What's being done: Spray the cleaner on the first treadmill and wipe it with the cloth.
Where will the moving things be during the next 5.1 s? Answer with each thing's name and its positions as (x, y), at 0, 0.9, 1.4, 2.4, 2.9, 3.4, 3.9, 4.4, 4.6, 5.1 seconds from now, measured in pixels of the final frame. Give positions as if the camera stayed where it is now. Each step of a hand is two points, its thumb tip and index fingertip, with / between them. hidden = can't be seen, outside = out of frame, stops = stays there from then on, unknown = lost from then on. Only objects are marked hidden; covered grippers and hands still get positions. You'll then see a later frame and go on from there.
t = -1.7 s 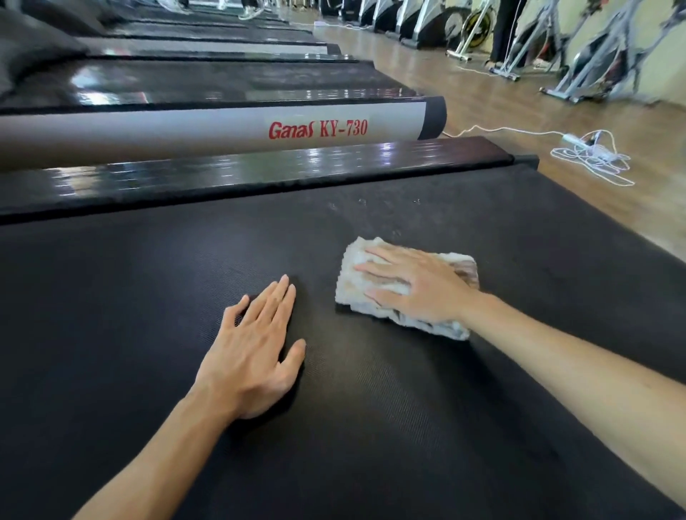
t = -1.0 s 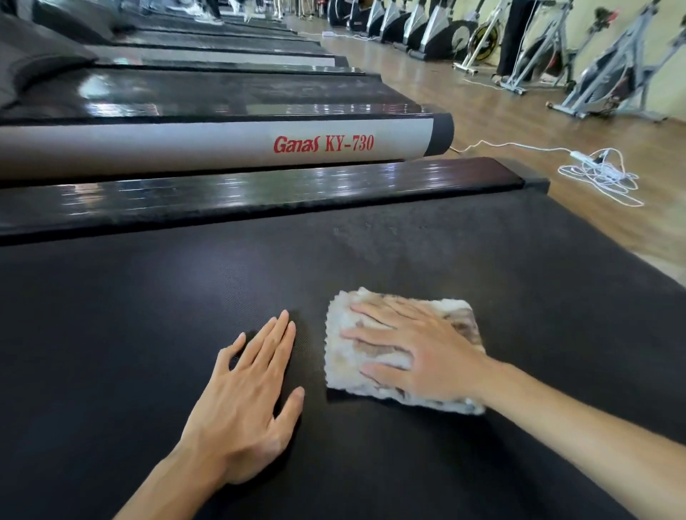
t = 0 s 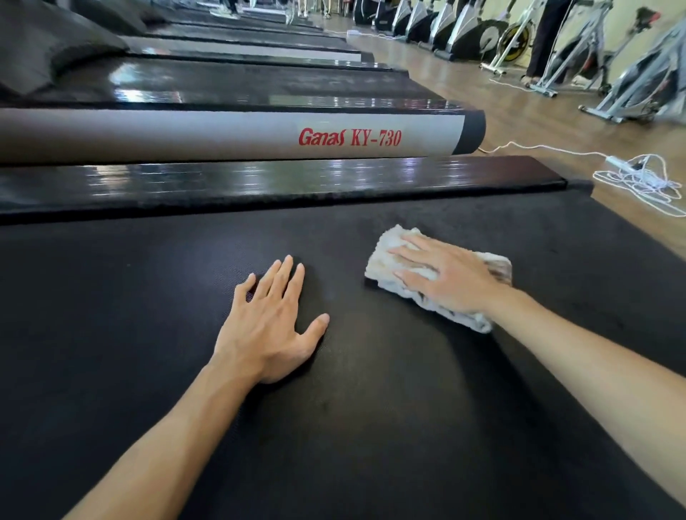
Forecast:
stained white cleaning cloth: (437, 279) (411, 246) (410, 239) (385, 250) (401, 259) (422, 343) outside outside outside outside
left hand: (324, 312)/(300, 259) (323, 313)/(299, 258) (324, 313)/(297, 259) (323, 314)/(295, 258) (323, 312)/(293, 260) (324, 382)/(302, 306) outside/(282, 419) outside/(282, 424) outside/(287, 424) outside/(343, 418)
right hand: (400, 268)/(389, 247) (375, 224)/(377, 219) (374, 220)/(377, 209) (345, 240)/(342, 228) (362, 245)/(360, 229) (374, 334)/(364, 302) outside/(418, 453) outside outside outside/(453, 483)

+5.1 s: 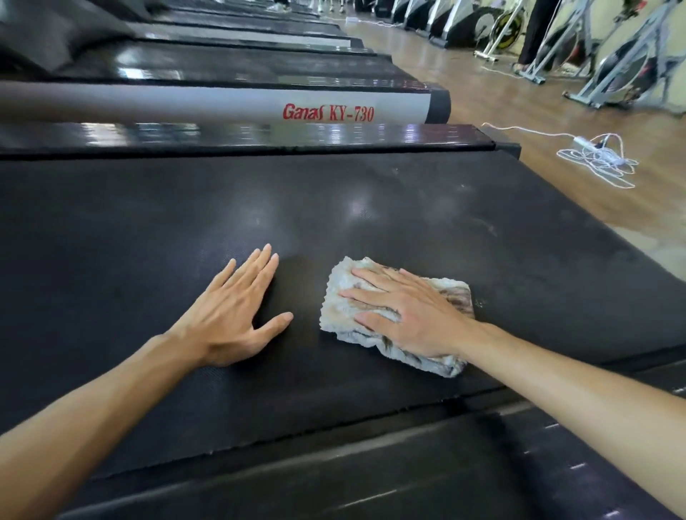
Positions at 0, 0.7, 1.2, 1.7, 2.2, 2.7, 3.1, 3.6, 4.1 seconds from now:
stained white cleaning cloth: (397, 315) (496, 254) (499, 252) (493, 270) (488, 297) (507, 345) (501, 328) (531, 332) (534, 309)
left hand: (288, 314)/(274, 250) (446, 261)/(407, 214) (422, 269)/(396, 235) (411, 268)/(394, 238) (403, 270)/(392, 239) (381, 280)/(390, 256) (374, 283)/(390, 255) (379, 284)/(389, 257) (380, 285)/(386, 256)
right hand: (358, 310)/(340, 290) (466, 245)/(444, 233) (472, 245)/(448, 233) (461, 271)/(436, 255) (460, 310)/(429, 291) (487, 369)/(450, 349) (474, 348)/(440, 327) (507, 355)/(470, 333) (510, 326)/(473, 304)

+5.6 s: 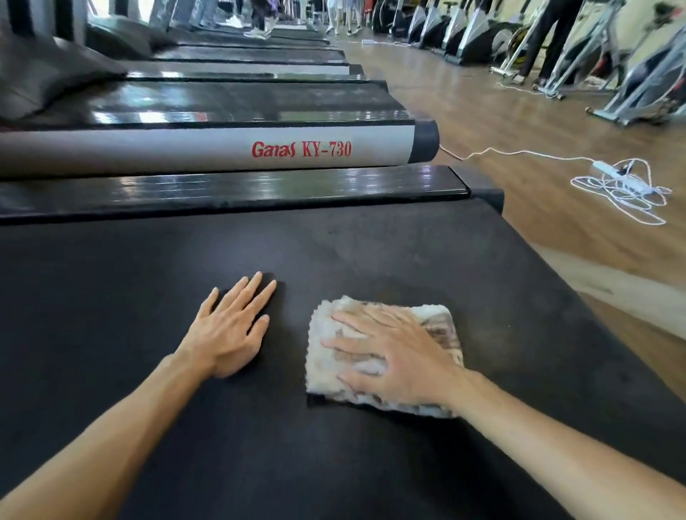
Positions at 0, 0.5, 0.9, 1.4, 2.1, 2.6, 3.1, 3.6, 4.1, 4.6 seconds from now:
stained white cleaning cloth: (384, 357) (371, 319) (364, 296) (381, 259) (307, 242) (316, 242) (366, 236) (367, 240) (357, 277) (353, 317)
left hand: (263, 314)/(272, 278) (270, 292)/(271, 257) (269, 291)/(265, 253) (271, 291)/(258, 253) stops
right hand: (344, 368)/(329, 338) (337, 330)/(321, 306) (329, 305)/(315, 284) (346, 252)/(340, 237) (273, 241)/(273, 227) (279, 230)/(295, 220) (333, 220)/(344, 223) (329, 228)/(333, 220) (324, 273)/(322, 267) (313, 315)/(306, 292)

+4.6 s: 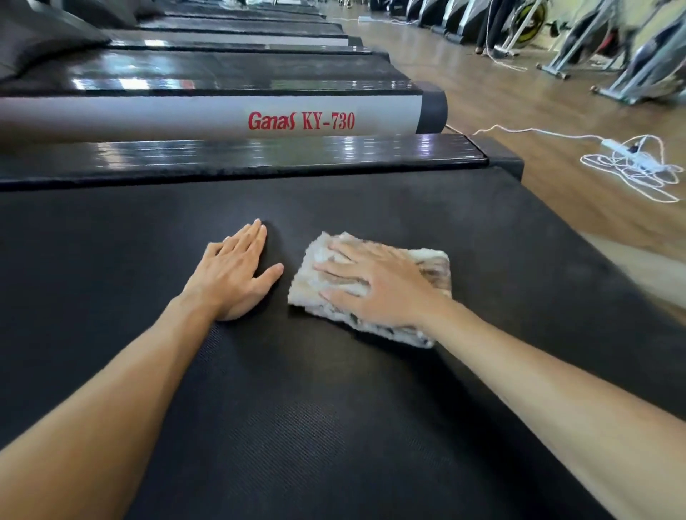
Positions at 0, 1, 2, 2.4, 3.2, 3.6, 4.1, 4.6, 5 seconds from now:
stained white cleaning cloth: (372, 288) (548, 440) (574, 426) (572, 408) (523, 366) (508, 343) (521, 282) (478, 239) (453, 223)
left hand: (280, 263)/(261, 224) (380, 402)/(371, 334) (414, 413)/(404, 337) (420, 414)/(406, 338) (409, 291)/(389, 246) (408, 288)/(373, 237) (408, 282)/(376, 235) (413, 272)/(374, 220) (410, 267)/(369, 216)
right hand: (327, 285)/(317, 262) (491, 454)/(456, 396) (510, 433)/(475, 377) (517, 416)/(481, 364) (476, 376)/(448, 335) (464, 352)/(438, 313) (482, 274)/(459, 251) (438, 226)/(432, 216) (415, 205)/(413, 204)

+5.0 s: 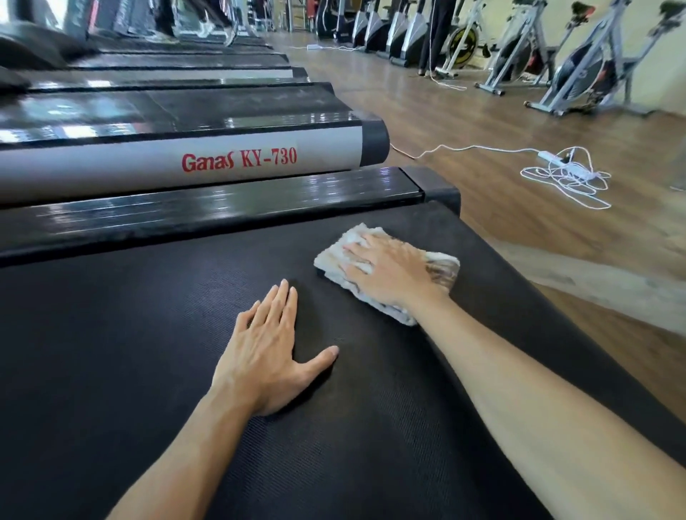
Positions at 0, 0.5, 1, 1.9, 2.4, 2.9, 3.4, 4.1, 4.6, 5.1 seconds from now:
stained white cleaning cloth: (387, 273) (361, 275) (356, 272) (386, 286) (403, 294) (427, 332) (529, 460) (546, 470) (531, 403) (585, 389)
left hand: (334, 344)/(292, 280) (333, 344)/(292, 280) (334, 344)/(292, 281) (333, 345)/(291, 280) (332, 342)/(291, 278) (332, 348)/(291, 286) (425, 465)/(399, 364) (458, 501)/(433, 384) (480, 457)/(444, 360) (532, 455)/(475, 372)
right hand: (344, 260)/(346, 254) (323, 267)/(325, 254) (314, 263)/(319, 241) (346, 274)/(339, 257) (364, 280)/(354, 261) (385, 319)/(372, 301) (473, 445)/(445, 392) (487, 466)/(452, 410) (498, 427)/(448, 383) (570, 419)/(504, 385)

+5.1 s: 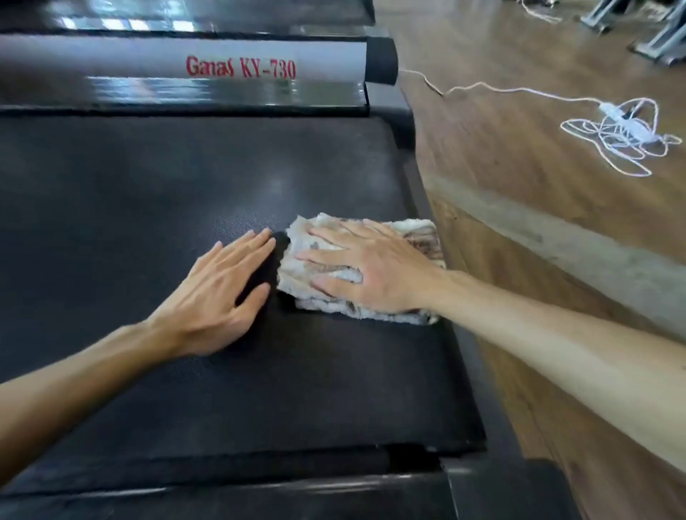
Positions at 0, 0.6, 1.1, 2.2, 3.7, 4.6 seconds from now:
stained white cleaning cloth: (361, 268) (359, 348) (387, 364) (372, 275) (377, 241) (365, 216)
left hand: (265, 289)/(276, 237) (273, 295)/(287, 244) (265, 285)/(268, 233) (262, 281)/(271, 228) (276, 270)/(283, 215) (278, 188)/(271, 158)
right hand: (315, 275)/(300, 254) (309, 369)/(290, 324) (366, 392)/(335, 353) (326, 286)/(315, 255) (339, 240)/(329, 217) (331, 217)/(323, 195)

